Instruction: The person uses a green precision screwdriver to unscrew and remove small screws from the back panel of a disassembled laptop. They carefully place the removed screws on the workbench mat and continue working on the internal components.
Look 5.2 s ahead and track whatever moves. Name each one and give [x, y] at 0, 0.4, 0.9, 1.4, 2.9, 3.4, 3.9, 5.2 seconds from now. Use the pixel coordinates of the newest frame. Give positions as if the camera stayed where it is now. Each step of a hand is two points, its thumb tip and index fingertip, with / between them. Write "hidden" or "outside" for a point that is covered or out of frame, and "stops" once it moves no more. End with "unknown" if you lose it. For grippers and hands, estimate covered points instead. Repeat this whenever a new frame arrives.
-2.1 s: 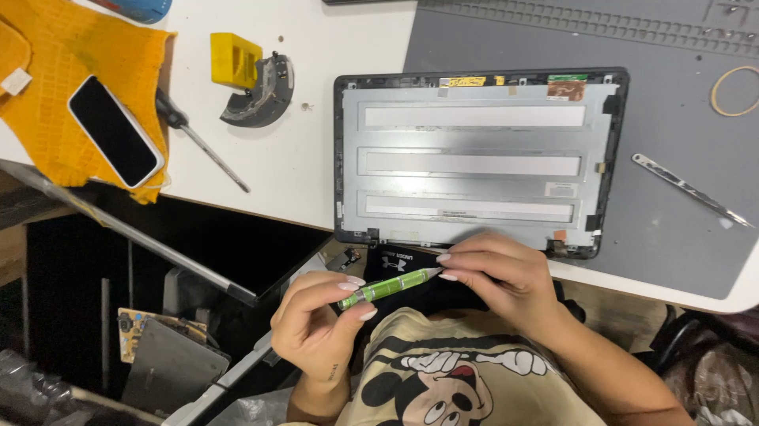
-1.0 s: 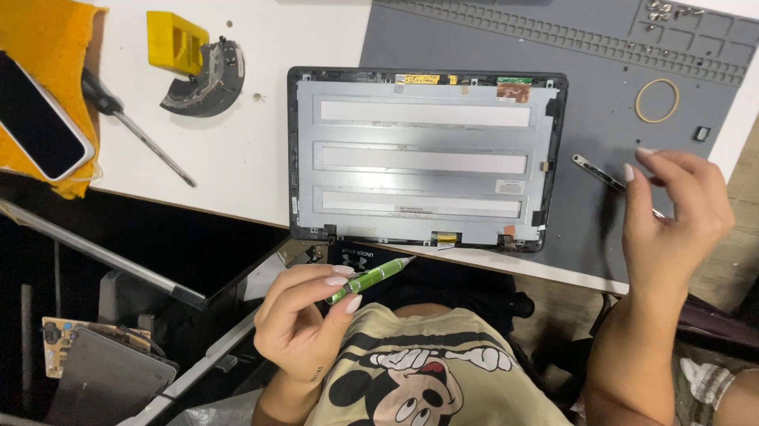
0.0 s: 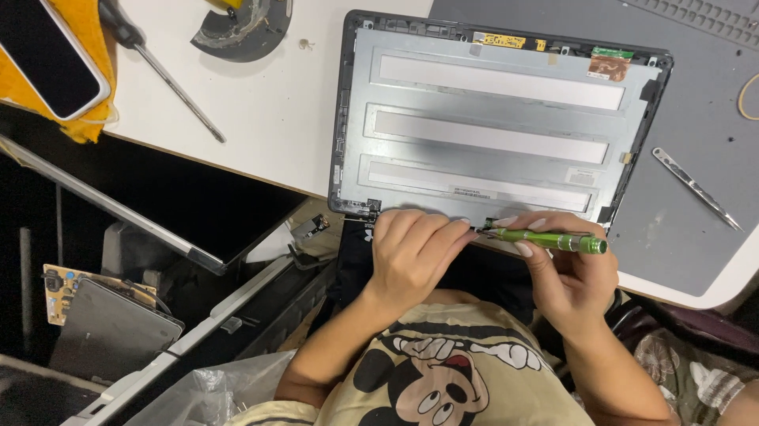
green precision screwdriver: [544, 240] [527, 255] [495, 244] [507, 254] [526, 249] [516, 255] [507, 290] outside
left hand: [472, 227]/[468, 223] [468, 223]/[465, 223] [496, 304]/[526, 296] [504, 299]/[518, 289] [511, 291]/[534, 289] [511, 294]/[523, 290] [527, 323]/[545, 321] [435, 222]/[427, 213]
right hand: [519, 241]/[536, 228] [491, 243]/[520, 242] [491, 270]/[495, 252] [500, 265]/[483, 245] unknown

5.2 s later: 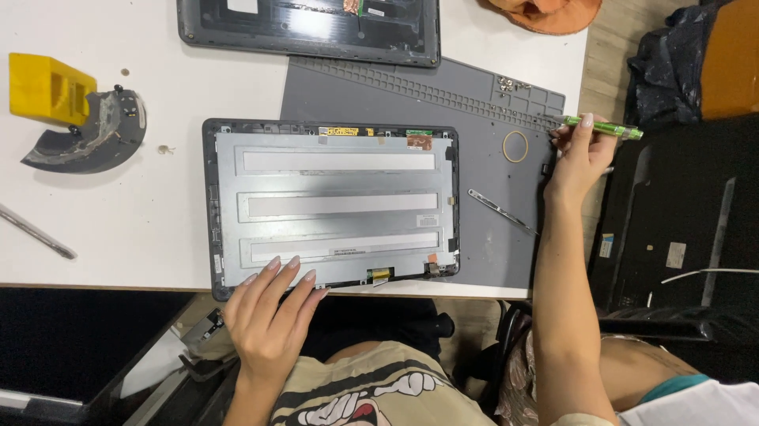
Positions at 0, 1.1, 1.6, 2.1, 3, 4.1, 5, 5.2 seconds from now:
green precision screwdriver: [596, 127] [591, 129] [592, 129] [589, 127] [601, 144] [453, 226] [465, 224] [477, 243]
tiny dark screw: hidden hidden hidden hidden hidden [392, 226] [402, 234] [402, 251]
left hand: [323, 284]/[313, 279] [320, 286]/[311, 282] [321, 287]/[312, 282] [320, 288]/[311, 284] [327, 295]/[312, 288] [375, 236]/[377, 232] [396, 236]/[397, 234] [402, 260]/[396, 252]
right hand: [590, 118]/[588, 120] [585, 120]/[585, 122] [587, 121]/[586, 121] [582, 119]/[583, 118] [597, 136]/[592, 132] [439, 226]/[438, 218] [458, 223]/[451, 216] [470, 245]/[459, 233]

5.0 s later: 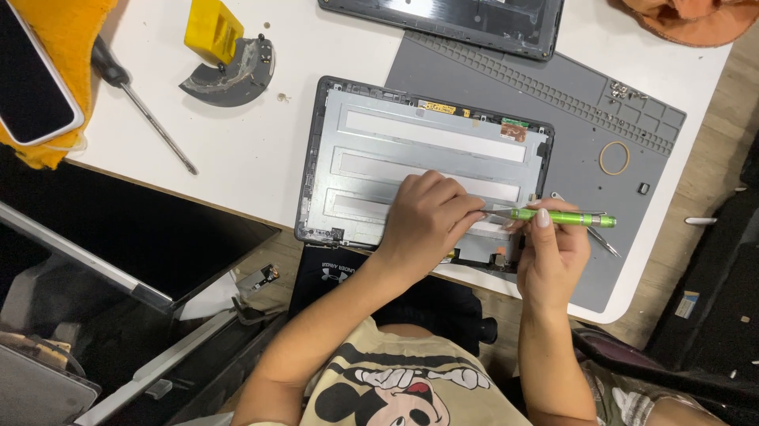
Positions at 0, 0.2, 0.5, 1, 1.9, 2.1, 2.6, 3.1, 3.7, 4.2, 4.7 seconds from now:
green precision screwdriver: [550, 217] [560, 236] [546, 275] [548, 291] [543, 283] [538, 279] [514, 272] [516, 280] [515, 294] [506, 278] [495, 265]
tiny dark screw: [483, 212] [482, 226] [466, 254] [461, 259] [458, 254] [453, 252] [432, 258] [429, 262] [429, 269] [425, 260] [418, 264]
left hand: [478, 211]/[480, 208] [483, 230]/[480, 221] [477, 270]/[469, 248] [468, 267]/[460, 251] [464, 258]/[455, 243] [465, 259]/[450, 235] [415, 247]/[424, 248] [424, 263]/[422, 255] [432, 275]/[423, 258] [422, 271]/[406, 244] [412, 266]/[406, 257]
right hand: [543, 213]/[535, 206] [553, 236]/[542, 223] [535, 275]/[534, 261] [528, 288]/[531, 272] [520, 280]/[526, 266] [519, 276]/[523, 264] [497, 271]/[498, 258] [496, 280]/[500, 267] [489, 291]/[502, 277] [488, 277]/[494, 265] [484, 268]/[486, 257]

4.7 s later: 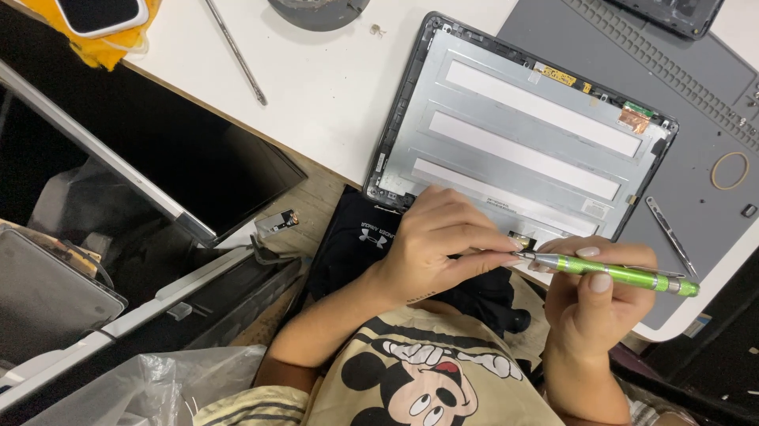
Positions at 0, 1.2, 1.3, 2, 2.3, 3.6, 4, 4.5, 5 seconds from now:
green precision screwdriver: [606, 271] [613, 307] [614, 308] [616, 297] [614, 291] [523, 251] [526, 247] [522, 250] [518, 255]
left hand: [515, 256]/[512, 245] [508, 241]/[503, 252] [510, 242]/[502, 253] [525, 252]/[515, 252] [526, 256]/[514, 250] [423, 218]/[402, 201] [450, 229]/[439, 212] [441, 220]/[439, 212] [440, 217]/[439, 212]
right hand: [596, 273]/[589, 258] [585, 296]/[597, 283] [585, 295]/[597, 282] [592, 291]/[600, 280] [596, 289]/[598, 274] [499, 245]/[508, 235] [507, 241]/[518, 235] [500, 242]/[511, 237] [486, 246]/[506, 239]

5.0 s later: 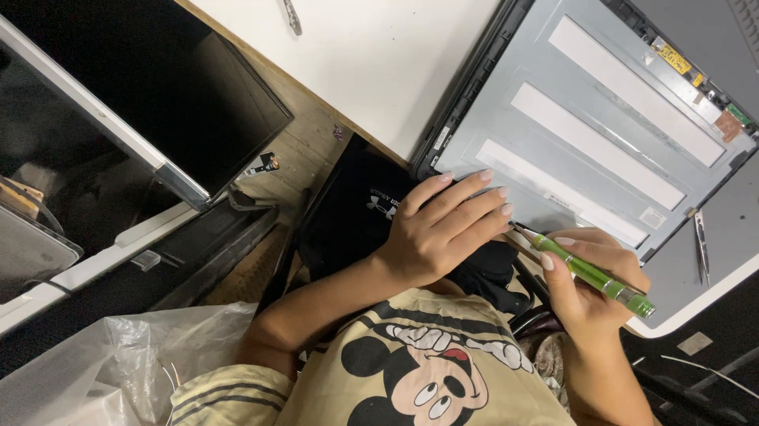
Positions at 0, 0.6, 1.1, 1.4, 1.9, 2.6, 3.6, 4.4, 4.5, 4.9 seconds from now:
green precision screwdriver: [585, 270] [567, 280] [583, 274] [586, 257] [570, 276] [570, 271] [583, 305] [543, 245] [541, 244] [552, 246]
left hand: [510, 218]/[509, 213] [525, 224]/[519, 229] [537, 222]/[524, 223] [525, 219]/[522, 213] [530, 224]/[521, 228] [529, 225]/[525, 234] [531, 231]/[533, 229] [475, 239]/[478, 223] [478, 240]/[482, 227] [486, 220]/[464, 245]
right hand: [546, 253]/[570, 248] [529, 237]/[557, 272] [585, 281]/[565, 267] [553, 259]/[591, 251] [541, 278]/[562, 259] [526, 265]/[571, 256] [547, 296]/[544, 289] [604, 268]/[545, 242] [599, 268]/[553, 242] [553, 267]/[560, 243]

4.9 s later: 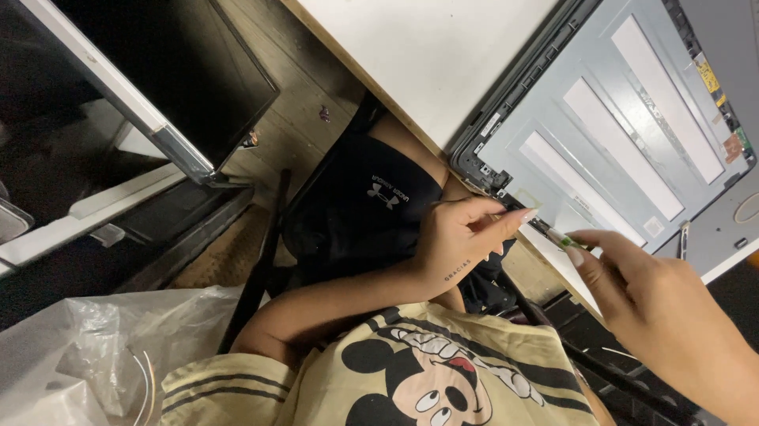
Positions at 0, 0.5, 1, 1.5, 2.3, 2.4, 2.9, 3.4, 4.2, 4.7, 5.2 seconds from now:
green precision screwdriver: [575, 246] [560, 247] [572, 244] [573, 246] [586, 253] [591, 250] [563, 248] [571, 243] [561, 243] [574, 243] [741, 251]
left hand: [527, 217]/[497, 241] [516, 214]/[489, 241] [519, 208]/[489, 234] [521, 208]/[492, 237] [522, 207]/[476, 235] [521, 207]/[471, 236] [520, 207]/[473, 236] [531, 210]/[492, 239] [531, 207]/[487, 240] [535, 218]/[509, 244] [538, 251]/[540, 241]
right hand: [576, 266]/[581, 244] [589, 257]/[581, 242] [576, 258]/[586, 265] [599, 257]/[587, 239] [578, 234]/[566, 257] [574, 256]/[587, 253] [591, 253]/[591, 251] [567, 246]/[570, 256] [561, 261]/[592, 270] [576, 249]/[588, 288] [692, 274]/[663, 269]

